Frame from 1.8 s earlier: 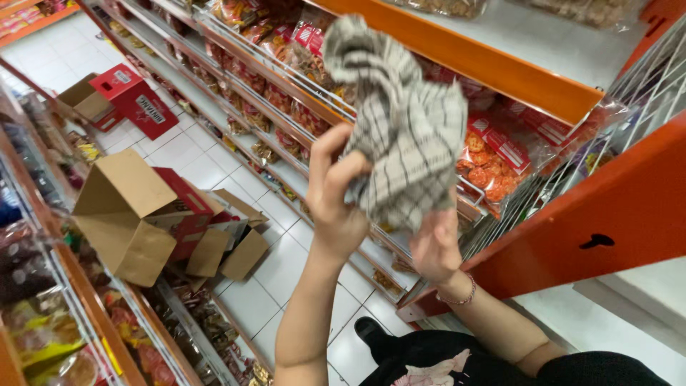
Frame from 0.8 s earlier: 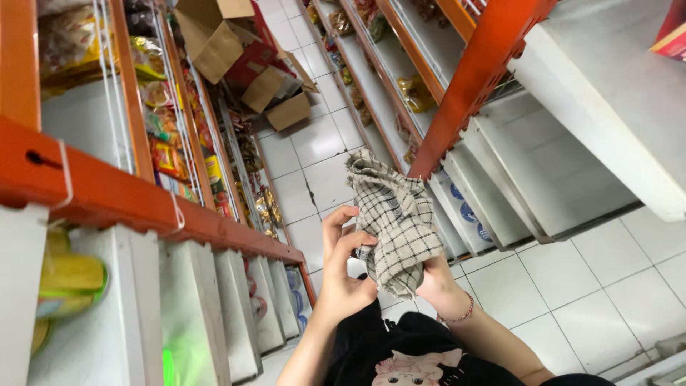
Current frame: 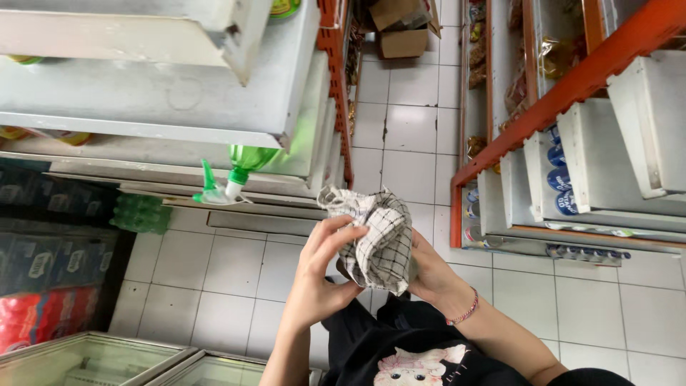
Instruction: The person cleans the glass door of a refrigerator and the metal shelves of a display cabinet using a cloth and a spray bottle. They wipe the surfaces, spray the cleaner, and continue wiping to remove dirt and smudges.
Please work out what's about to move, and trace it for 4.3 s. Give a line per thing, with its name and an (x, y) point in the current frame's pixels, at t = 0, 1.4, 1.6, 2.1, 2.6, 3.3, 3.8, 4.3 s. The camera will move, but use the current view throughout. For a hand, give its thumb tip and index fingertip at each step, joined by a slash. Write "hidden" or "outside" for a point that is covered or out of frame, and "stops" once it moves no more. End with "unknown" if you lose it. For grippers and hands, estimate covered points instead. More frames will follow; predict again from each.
black-and-white checkered cloth: (373, 238) (167, 87) (162, 92) stops
olive-green cloth: hidden (283, 245) (272, 238) (82, 244) outside outside outside outside
left hand: (367, 279)/(363, 236) (145, 111)/(120, 83) (125, 142)/(110, 121) (75, 261)/(110, 196) outside outside outside outside
right hand: (395, 243)/(377, 226) (303, 245)/(290, 206) (292, 239)/(282, 203) (107, 297)/(109, 242) outside outside outside outside

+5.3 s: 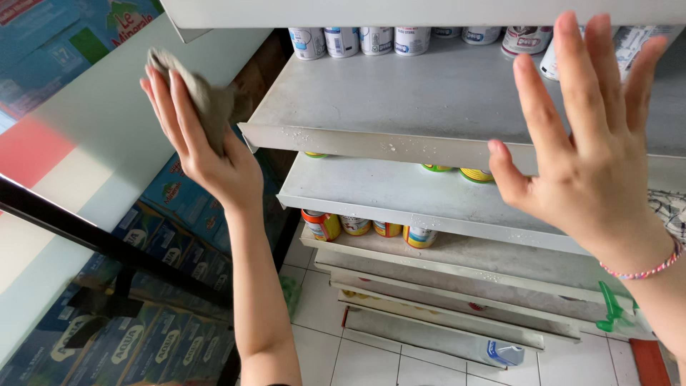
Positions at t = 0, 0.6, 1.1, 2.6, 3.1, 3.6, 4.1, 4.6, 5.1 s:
olive-green cloth: (204, 102) (381, 153) (464, 161) (596, 173) (391, 157) (272, 196) (394, 226) (424, 225) (600, 248)
left hand: (214, 124)/(182, 82) (373, 166)/(391, 146) (458, 172)/(487, 156) (593, 189)/(625, 172) (373, 168)/(390, 147) (271, 212)/(260, 188) (380, 233)/(402, 224) (418, 236)/(442, 232) (585, 267)/(627, 257)
right hand: (499, 147)/(521, 63) (496, 206)/(496, 169) (580, 230)/(585, 203) outside (581, 261)/(596, 220) (466, 263)/(471, 233) (460, 274)/(464, 250) (522, 289)/(530, 267) outside

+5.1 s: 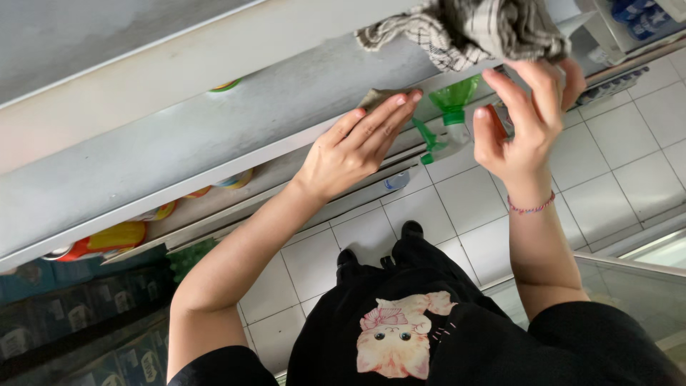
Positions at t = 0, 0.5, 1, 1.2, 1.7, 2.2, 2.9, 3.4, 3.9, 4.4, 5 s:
olive-green cloth: (384, 101) (428, 85) (469, 70) (484, 64) (239, 167) (37, 264) (188, 236) (263, 193) (387, 142) (395, 137) (504, 92)
green spray bottle: (452, 101) (452, 101) (452, 101) (452, 101) (452, 101) (452, 101) (452, 101) (452, 101) (452, 101) (486, 90) (538, 90)
left hand: (380, 128)/(407, 99) (474, 85)/(512, 54) (529, 65)/(583, 29) (458, 98)/(501, 67) (237, 168)/(245, 146) (73, 267)/outside (210, 241)/(179, 231) (284, 197)/(295, 182) (380, 158)/(395, 142) (375, 158)/(394, 146) (485, 117)/(500, 99)
right hand: (483, 107)/(490, 79) (602, 25)/(597, 2) (615, 51)/(615, 33) (578, 79)/(579, 64) (400, 164)/(395, 156) (289, 216)/(280, 215) (316, 215)/(308, 212) (338, 212)/(329, 206) (440, 168)/(441, 149) (496, 125)/(493, 108) (525, 98)/(532, 86)

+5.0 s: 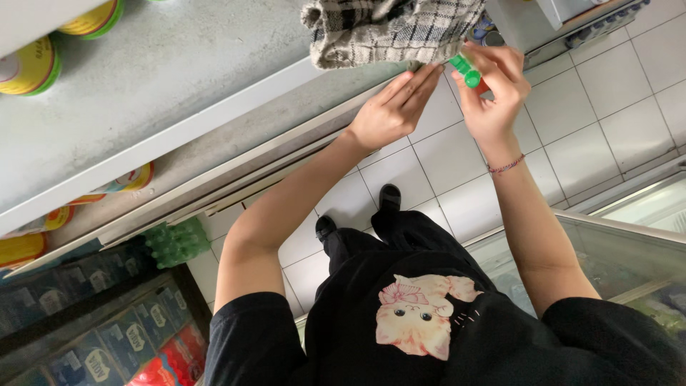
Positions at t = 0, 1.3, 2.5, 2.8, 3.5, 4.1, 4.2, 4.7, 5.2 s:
black-and-white checkered cloth: (391, 29) (391, 29) (425, 114) (365, 105) hidden hidden hidden hidden hidden
olive-green cloth: (420, 68) (304, 109) (293, 111) stops
green spray bottle: (463, 62) (388, 44) stops
left hand: (414, 93)/(430, 70) (298, 130)/(295, 104) (470, 197)/(443, 126) (483, 216)/(388, 143) unknown
right hand: (455, 69)/(461, 55) (447, 110)/(427, 93) (485, 144)/(523, 95) (419, 114)/(383, 82) unknown

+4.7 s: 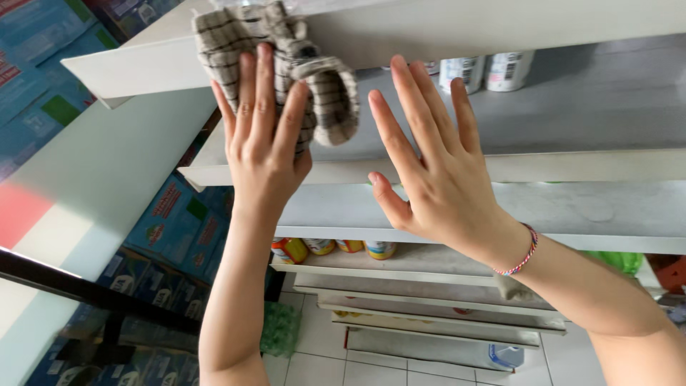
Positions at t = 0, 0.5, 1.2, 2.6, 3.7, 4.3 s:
black-and-white checkered cloth: (279, 77) (146, 134) (371, 190) (603, 253) (458, 247) (296, 245)
left hand: (291, 123)/(304, 80) (188, 179)/(144, 137) (367, 204)/(380, 184) (599, 276)/(670, 258) (464, 256)/(488, 244) (310, 246)/(276, 227)
right hand: (375, 172)/(375, 93) (331, 182)/(324, 122) (434, 232)/(441, 191) outside (503, 300)/(506, 256) (359, 296)/(353, 261)

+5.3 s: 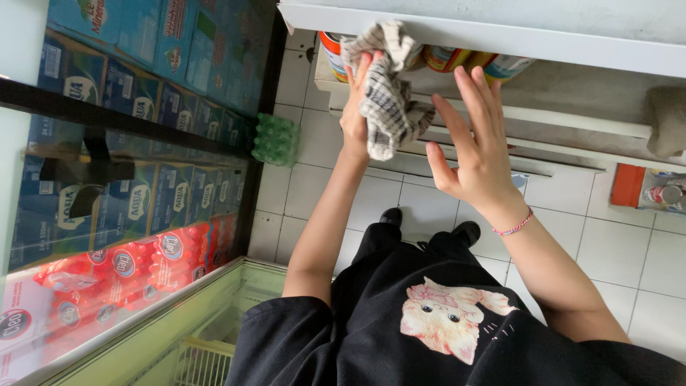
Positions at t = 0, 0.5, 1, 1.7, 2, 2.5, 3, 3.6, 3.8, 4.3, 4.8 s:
black-and-white checkered cloth: (388, 88) (365, 100) (438, 120) (589, 145) (649, 151) (659, 182) (600, 167) (513, 148) (468, 141) (371, 124) (372, 158)
olive-green cloth: (668, 121) (668, 121) (668, 121) outside outside outside outside (601, 221) (564, 209) (470, 202) (474, 182)
left hand: (393, 96)/(376, 67) (366, 119)/(365, 88) (430, 124)/(456, 114) (573, 148)/(622, 139) (627, 154)/(680, 146) (651, 189)/(677, 185) (602, 182)/(632, 169) (500, 146)/(542, 159) (455, 139)/(493, 146) (373, 136)/(359, 113) (384, 175)/(380, 163)
right hand: (430, 140)/(435, 99) (466, 154)/(472, 118) (555, 158)/(572, 133) outside outside outside outside (628, 211)/(625, 206) (589, 198)/(585, 194) (487, 188)/(482, 184) (495, 178)/(489, 167)

